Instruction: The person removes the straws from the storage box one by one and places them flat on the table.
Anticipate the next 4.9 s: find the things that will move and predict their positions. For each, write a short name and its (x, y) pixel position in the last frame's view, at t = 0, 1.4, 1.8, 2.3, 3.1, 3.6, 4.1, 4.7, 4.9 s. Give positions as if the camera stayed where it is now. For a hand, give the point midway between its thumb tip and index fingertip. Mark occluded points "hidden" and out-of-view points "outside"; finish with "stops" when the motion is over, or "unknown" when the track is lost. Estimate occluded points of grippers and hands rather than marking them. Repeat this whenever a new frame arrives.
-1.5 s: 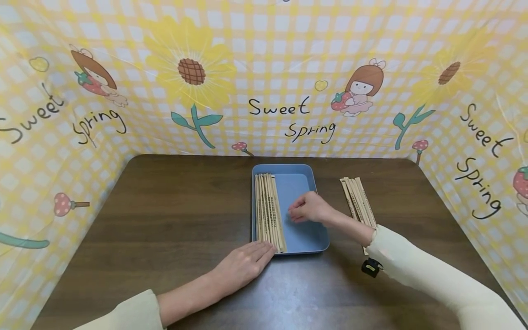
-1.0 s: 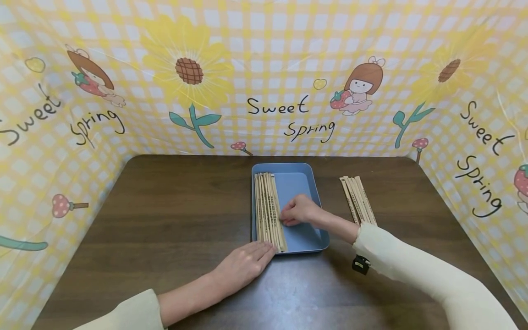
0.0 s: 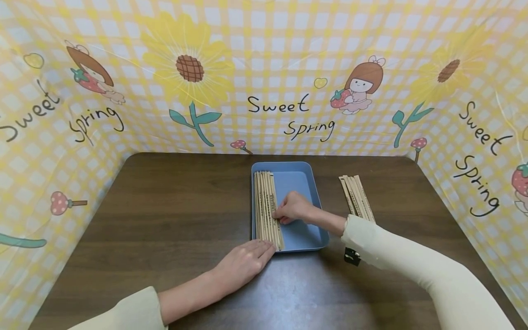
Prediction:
paper-wrapped straw: (276, 211) (277, 212) (283, 211) (294, 204) (333, 200) (359, 205) (366, 210) (368, 212) (371, 212)
right hand: (267, 217) (268, 217) (274, 212) (287, 206) (325, 202) (349, 205) (356, 210) (357, 213) (357, 215)

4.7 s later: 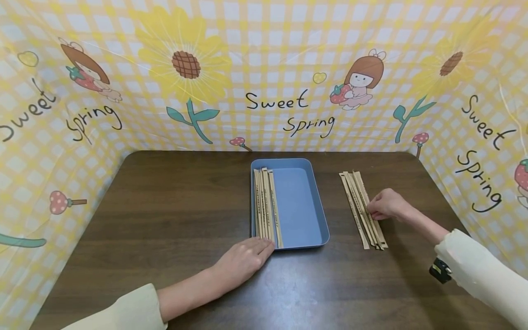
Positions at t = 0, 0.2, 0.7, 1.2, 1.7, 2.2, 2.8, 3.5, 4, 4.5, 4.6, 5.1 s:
paper-wrapped straw: hidden hidden hidden hidden hidden hidden hidden hidden (267, 208) (271, 207) (275, 206) (297, 197)
right hand: (357, 210) (357, 212) (356, 210) (335, 198) (303, 197) (280, 200) (264, 203) (258, 208) (257, 208) (263, 205) (266, 204) (287, 195)

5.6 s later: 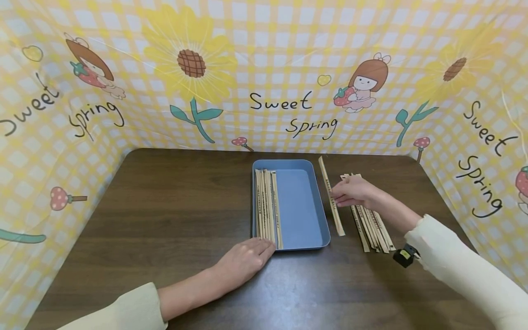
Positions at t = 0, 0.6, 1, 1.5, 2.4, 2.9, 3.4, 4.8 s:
paper-wrapped straw: (332, 196) (359, 200) (367, 206) (369, 210) (368, 211) (368, 211) hidden hidden
right hand: (321, 193) (350, 197) (358, 204) (360, 210) (358, 211) (356, 211) (347, 203) (305, 244)

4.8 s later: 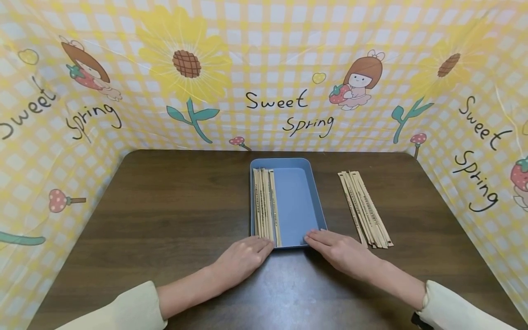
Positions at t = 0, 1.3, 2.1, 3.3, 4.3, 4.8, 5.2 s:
paper-wrapped straw: (276, 207) (276, 207) (276, 207) (283, 205) (279, 193) (253, 194) (237, 205)
left hand: (260, 245) (268, 231) (268, 201) (271, 198) (269, 188) (246, 187) (229, 196)

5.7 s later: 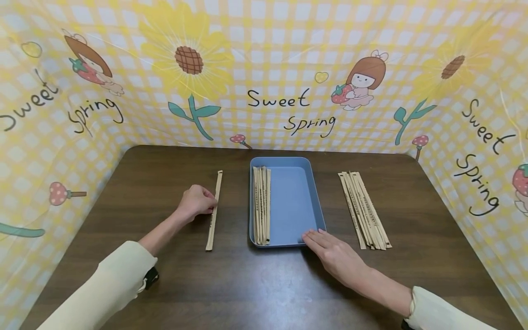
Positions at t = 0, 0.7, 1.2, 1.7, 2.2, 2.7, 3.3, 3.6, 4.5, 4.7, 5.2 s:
left hand: (208, 201) (207, 203) (213, 197) (242, 186) (258, 187) (258, 194) (256, 193) (256, 192) (260, 190) stops

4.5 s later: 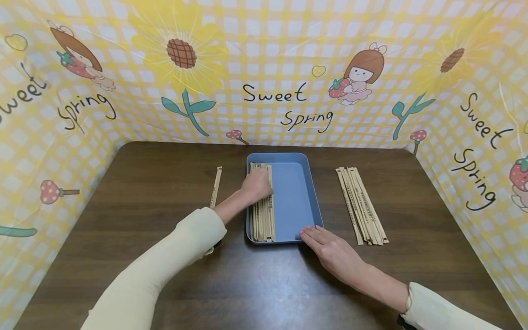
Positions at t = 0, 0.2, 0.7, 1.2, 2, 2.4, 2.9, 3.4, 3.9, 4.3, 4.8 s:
paper-wrapped straw: hidden (269, 201) (269, 201) (263, 194) (240, 195) (223, 201) (209, 207) stops
left hand: (257, 187) (257, 185) (258, 186) (250, 180) (232, 179) (218, 185) (204, 190) (206, 191) (207, 191) (220, 181) (245, 181)

